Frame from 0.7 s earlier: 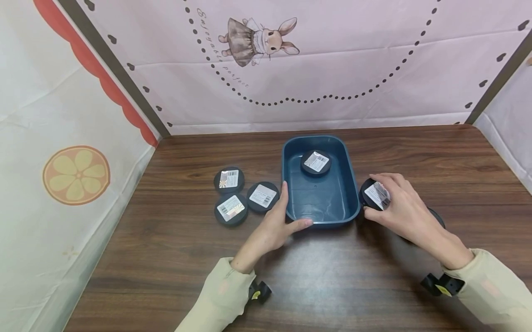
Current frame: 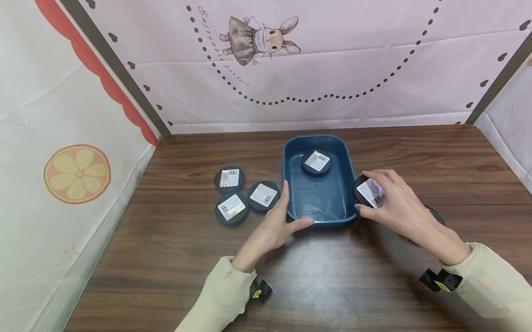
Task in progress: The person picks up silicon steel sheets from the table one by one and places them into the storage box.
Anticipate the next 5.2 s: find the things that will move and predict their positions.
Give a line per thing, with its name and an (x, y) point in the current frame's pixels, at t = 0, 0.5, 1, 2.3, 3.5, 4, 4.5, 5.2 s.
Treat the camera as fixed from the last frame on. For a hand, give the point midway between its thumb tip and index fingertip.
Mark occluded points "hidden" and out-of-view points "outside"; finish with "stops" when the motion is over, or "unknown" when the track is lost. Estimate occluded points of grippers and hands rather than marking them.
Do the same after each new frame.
black round disc with white label: (372, 192) (364, 192) (357, 193) (344, 188) (332, 189) (327, 191) stops
right hand: (348, 189) (342, 190) (336, 189) (325, 186) (312, 187) (308, 189) stops

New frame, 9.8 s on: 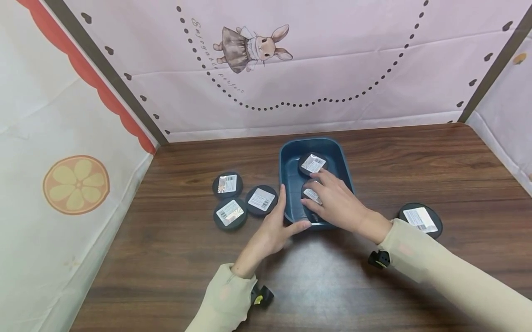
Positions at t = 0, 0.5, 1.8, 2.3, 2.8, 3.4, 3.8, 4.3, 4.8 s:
right hand: (293, 194) (300, 193) (315, 212) (322, 216) (330, 218) (343, 221) (345, 223) (360, 226) (370, 227)

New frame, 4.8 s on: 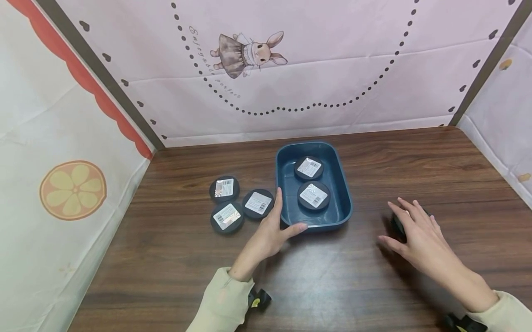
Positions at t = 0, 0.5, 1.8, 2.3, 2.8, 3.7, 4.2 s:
black round disc with white label: (412, 223) (412, 223) (408, 222) (408, 222) (407, 222) (403, 219) (394, 216)
right hand: (371, 219) (377, 221) (388, 217) (388, 218) (388, 218) (383, 215) (376, 212)

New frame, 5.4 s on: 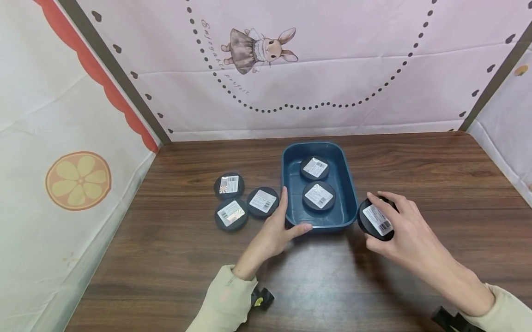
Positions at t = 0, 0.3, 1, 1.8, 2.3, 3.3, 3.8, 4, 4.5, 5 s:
black round disc with white label: (378, 218) (368, 216) (354, 210) (335, 200) (327, 197) (318, 184) (315, 182) (313, 181) (309, 175) (310, 167)
right hand: (356, 215) (347, 213) (331, 206) (315, 198) (308, 193) (298, 183) (295, 181) (295, 178) (291, 174) (292, 166)

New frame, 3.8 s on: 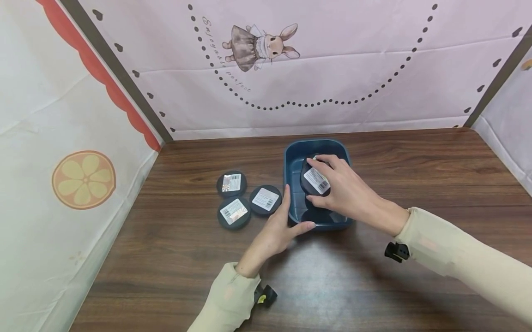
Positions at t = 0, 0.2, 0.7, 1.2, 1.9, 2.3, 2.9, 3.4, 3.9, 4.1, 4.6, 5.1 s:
black round disc with white label: (318, 180) (316, 179) (312, 173) (313, 165) (318, 154) (317, 156) (316, 158) (315, 161) stops
right hand: (298, 178) (297, 176) (293, 172) (295, 164) (301, 153) (300, 155) (299, 157) (299, 161) (297, 163) stops

